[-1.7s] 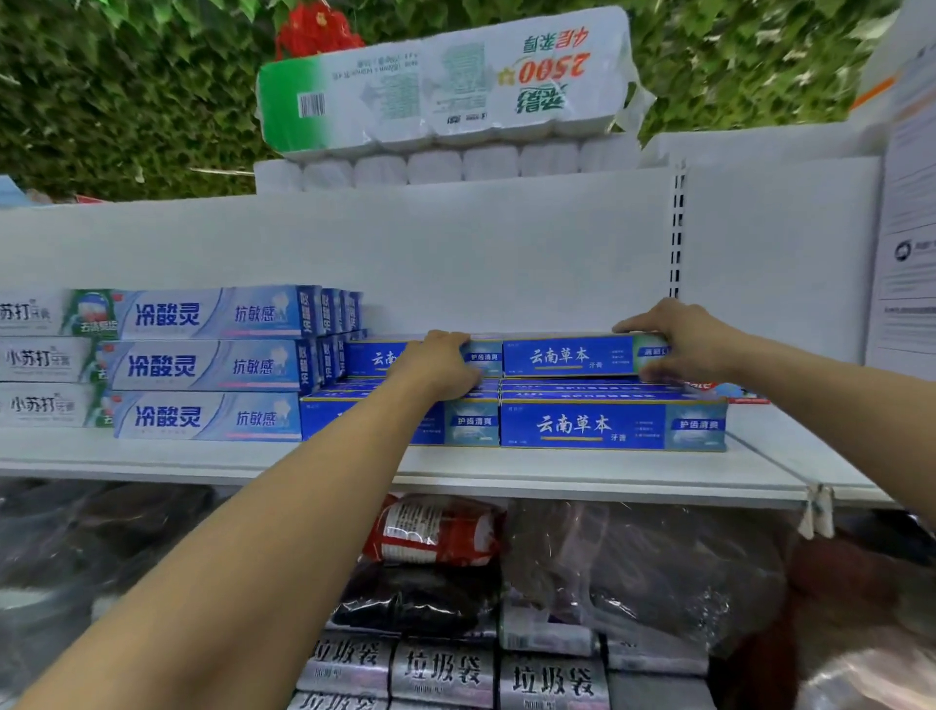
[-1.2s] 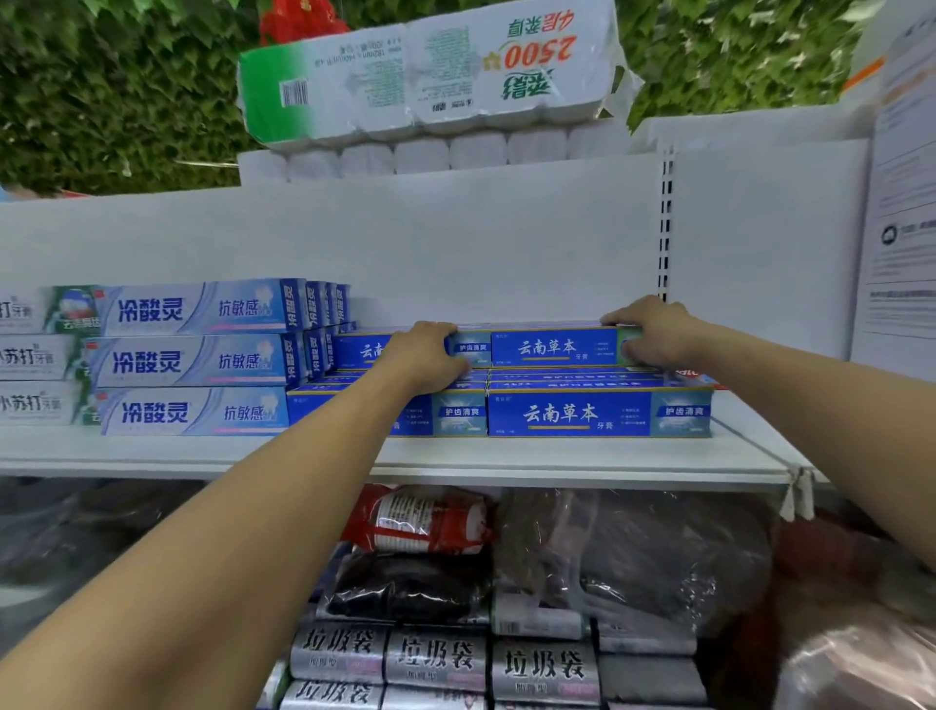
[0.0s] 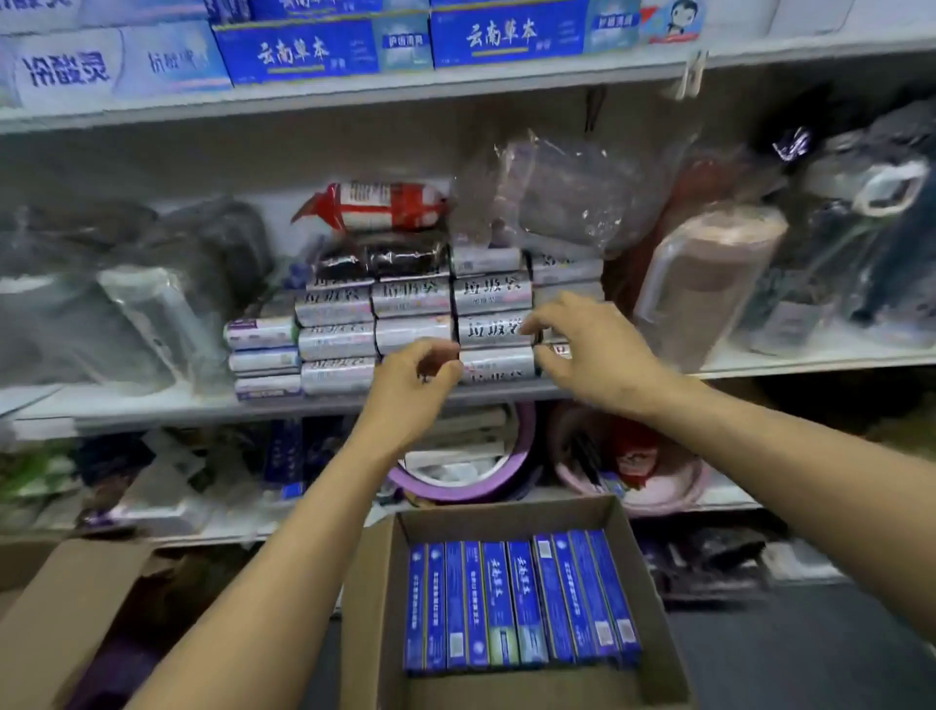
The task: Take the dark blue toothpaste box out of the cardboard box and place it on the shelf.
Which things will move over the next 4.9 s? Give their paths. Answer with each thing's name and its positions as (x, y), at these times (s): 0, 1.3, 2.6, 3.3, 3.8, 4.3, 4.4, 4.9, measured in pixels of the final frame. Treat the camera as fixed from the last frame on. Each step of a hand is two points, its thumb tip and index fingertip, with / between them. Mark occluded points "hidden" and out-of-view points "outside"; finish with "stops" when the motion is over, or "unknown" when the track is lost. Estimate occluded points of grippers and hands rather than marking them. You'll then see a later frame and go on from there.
dark blue toothpaste box: (553, 597) (553, 597) (544, 586) (552, 582) (524, 514) (489, 430) (487, 404) (509, 374)
dark blue toothpaste box: (475, 603) (475, 603) (475, 591) (483, 594) (422, 529) (414, 498) (415, 505) (411, 495)
left hand: (457, 362)/(463, 352) (471, 617)/(455, 621) (493, 608)/(455, 605) (504, 582)/(490, 587) (438, 494)/(386, 478) (424, 466)/(425, 462) (419, 473)/(428, 477) (420, 450)/(425, 451)
right hand: (536, 345)/(523, 329) (554, 617)/(573, 602) (545, 611)/(557, 605) (561, 581)/(562, 588) (551, 517)/(551, 526) (489, 422)/(480, 435) (484, 410)/(475, 417) (480, 404)/(484, 383)

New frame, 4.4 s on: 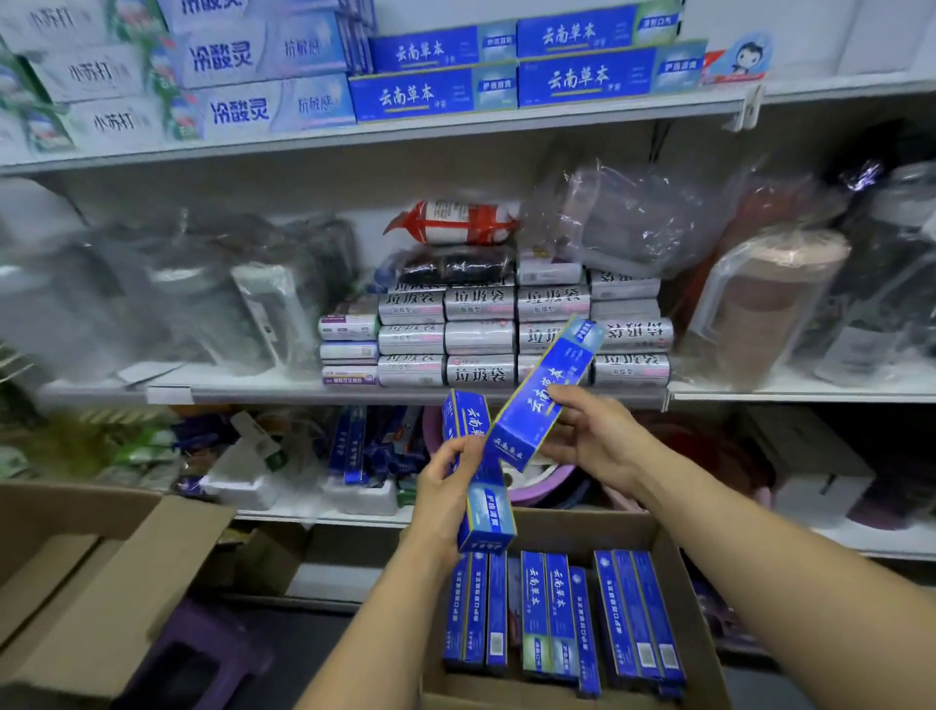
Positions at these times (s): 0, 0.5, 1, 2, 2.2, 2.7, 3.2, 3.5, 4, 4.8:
dark blue toothpaste box: (546, 391) (568, 363) (585, 340) (594, 327) (581, 324) (562, 320) (533, 219) (505, 71) (464, 29) (446, 44)
dark blue toothpaste box: (478, 468) (478, 453) (478, 440) (496, 437) (482, 431) (464, 424) (415, 297) (373, 150) (317, 72) (368, 69)
left hand: (483, 444)/(488, 451) (488, 418)/(489, 425) (513, 399)/(498, 397) (518, 376)/(520, 375) (503, 367)/(505, 371) (491, 356)/(494, 366) (423, 209)/(437, 235) (339, 83)/(363, 71) (305, 63)/(307, 53) (386, 49)/(355, 60)
right hand: (543, 395)/(535, 400) (541, 385)/(544, 370) (549, 372)/(559, 345) (566, 367)/(548, 343) (621, 278)/(624, 285) (649, 251)/(633, 275) (608, 217)/(595, 212) (571, 59)/(572, 63) (497, 5)/outside outside

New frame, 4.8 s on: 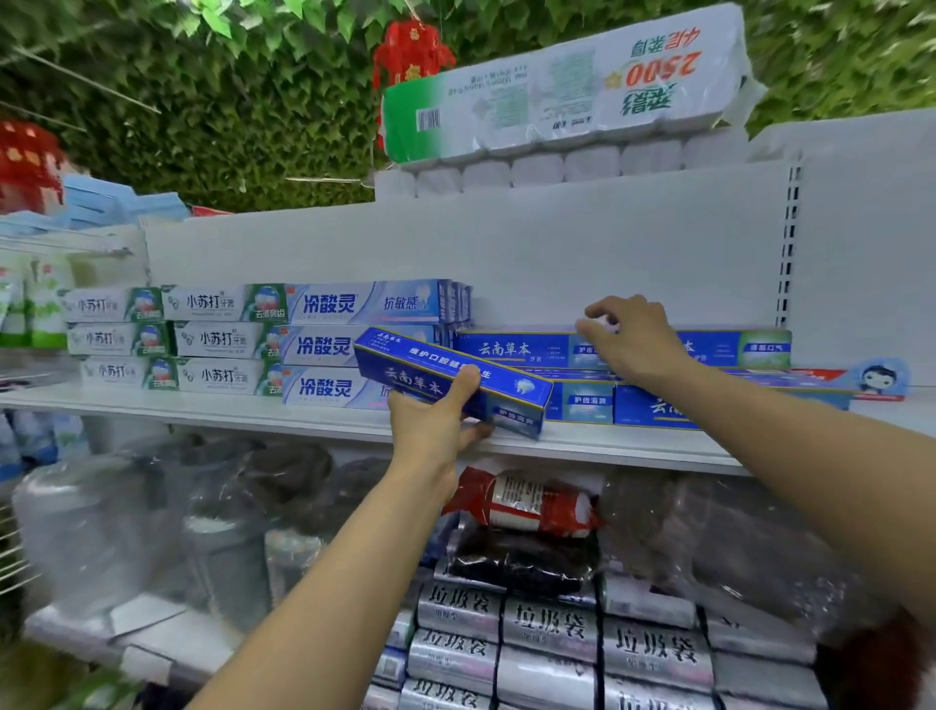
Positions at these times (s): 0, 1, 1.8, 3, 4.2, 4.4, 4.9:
dark blue toothpaste box: (453, 381) (704, 337) (703, 354) hidden hidden hidden hidden
left hand: (475, 372)/(443, 369) (601, 360)/(580, 322) (595, 356)/(573, 333) outside outside outside outside
right hand: (582, 319)/(584, 318) (752, 329)/(739, 306) (732, 351)/(717, 314) outside outside outside outside

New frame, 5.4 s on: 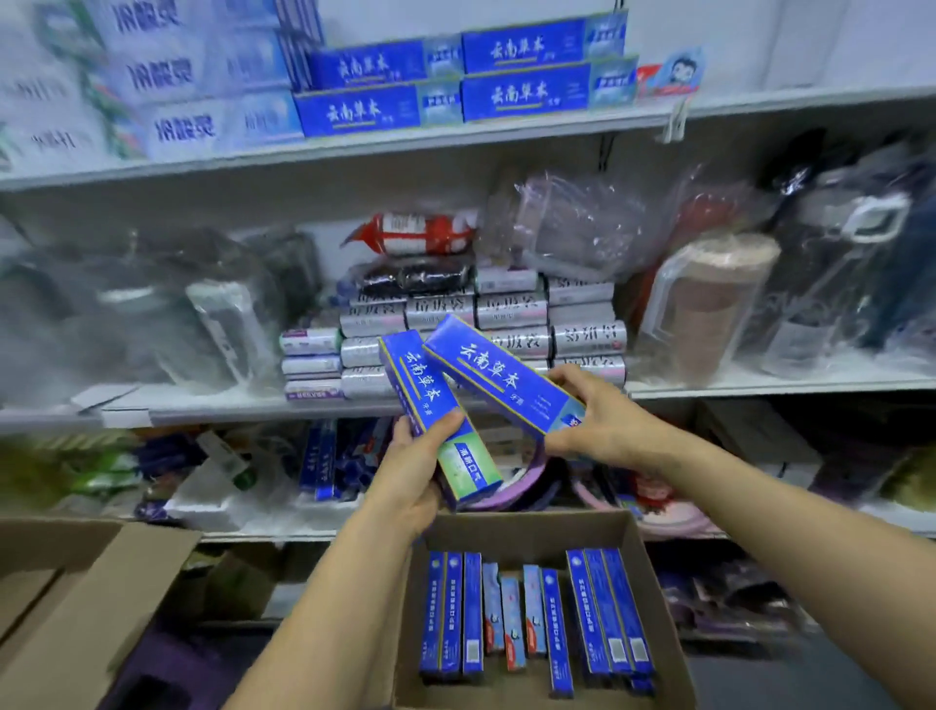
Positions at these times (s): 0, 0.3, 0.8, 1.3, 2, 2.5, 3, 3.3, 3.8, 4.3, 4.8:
dark blue toothpaste box: (506, 376) (476, 291) (407, 78) (380, 55) stops
dark blue toothpaste box with green end: (439, 417) (390, 345) (300, 166) (274, 115) (285, 89) outside (548, 38) (541, 49) (536, 44) (545, 41) (545, 41)
left hand: (463, 420)/(448, 414) (419, 343)/(403, 336) (335, 163)/(325, 163) (306, 103)/(303, 112) (318, 90)/(299, 88) (427, 23)/(418, 13) (457, 77)/(423, 35) (457, 82)/(425, 42) (440, 66)/(419, 29) (461, 233)/(463, 211) (487, 462)/(482, 450)
right hand: (550, 446)/(542, 402) (524, 365)/(517, 311) (469, 140)/(456, 83) (424, 67)/(408, 15) (360, 36)/(360, 18) (506, 20)/outside (603, 46)/(590, 12) (593, 47)/(577, 11) (577, 47)/(570, 8) (548, 242)/(538, 224) (556, 444)/(546, 425)

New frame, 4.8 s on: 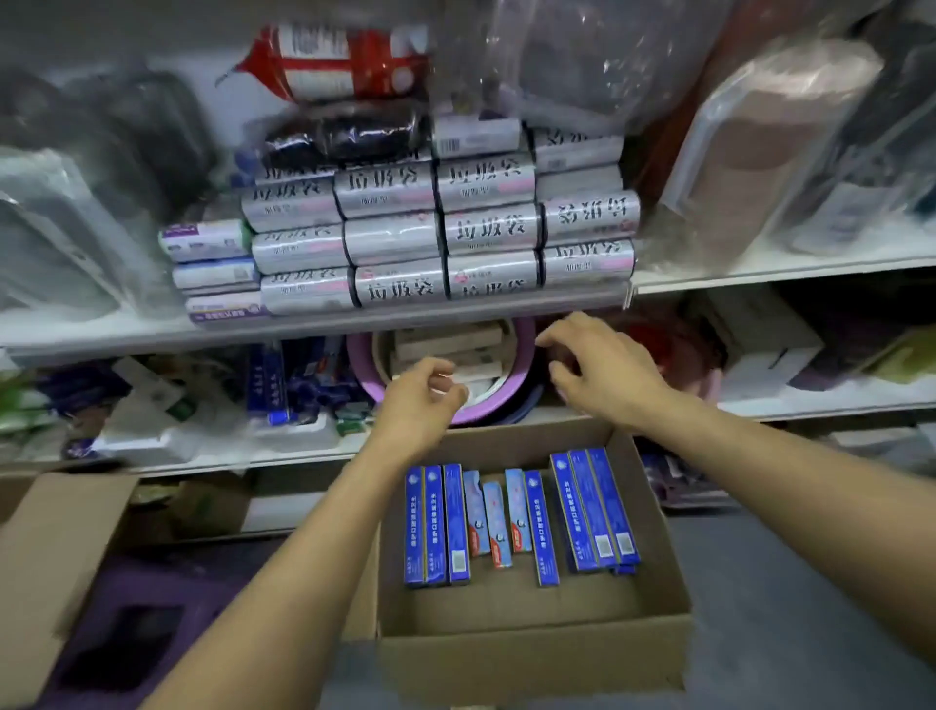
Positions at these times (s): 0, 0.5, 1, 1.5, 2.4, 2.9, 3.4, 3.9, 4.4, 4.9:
dark blue toothpaste box: (572, 511) (572, 511) (552, 489) (546, 504) (498, 304) (348, 131) outside outside outside outside
dark blue toothpaste box: (456, 523) (456, 523) (471, 490) (478, 499) (315, 432) outside outside outside outside outside
left hand: (465, 388)/(457, 371) (476, 515)/(453, 493) (475, 544)/(448, 492) (467, 517)/(484, 507) (414, 366)/(414, 376) (161, 149)/(220, 207) outside outside outside outside
right hand: (554, 361)/(538, 336) (585, 519)/(587, 510) (563, 526)/(587, 512) (558, 521)/(573, 528) (484, 346)/(478, 329) (462, 92)/(464, 80) outside outside outside outside

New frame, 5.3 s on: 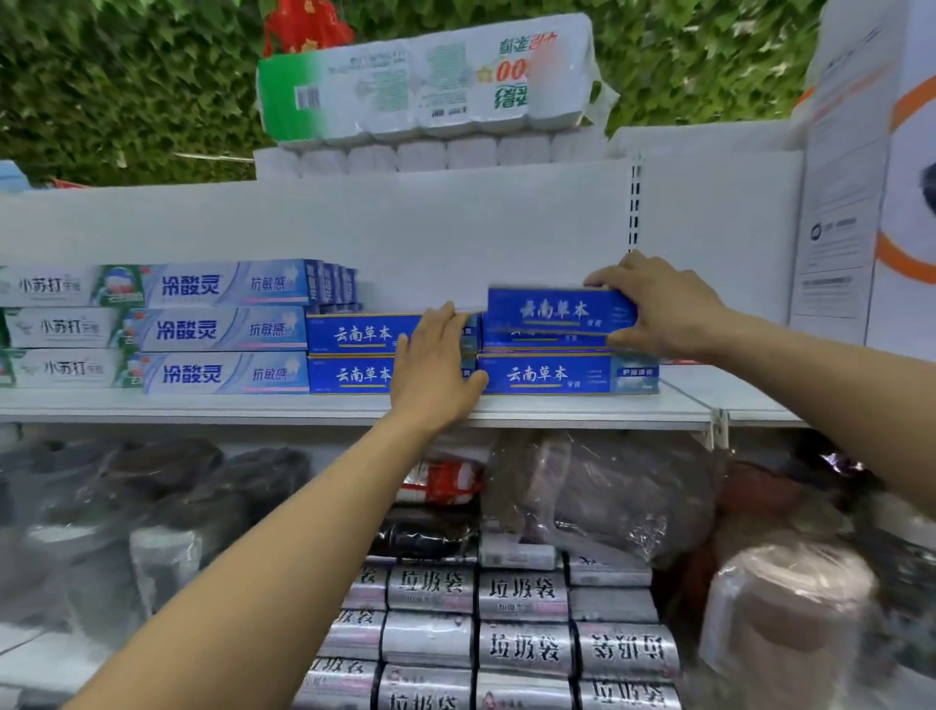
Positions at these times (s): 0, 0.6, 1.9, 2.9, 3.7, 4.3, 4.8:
dark blue toothpaste box: (570, 310) (564, 333) hidden hidden hidden (575, 338) (575, 338)
dark blue toothpaste box: outside outside outside outside outside outside (379, 604)
left hand: (482, 368)/(463, 307) (479, 369)/(462, 308) outside outside outside outside (329, 656)/(338, 628)
right hand: (604, 337)/(588, 284) (593, 358)/(574, 298) outside outside outside outside (431, 709)/(425, 605)

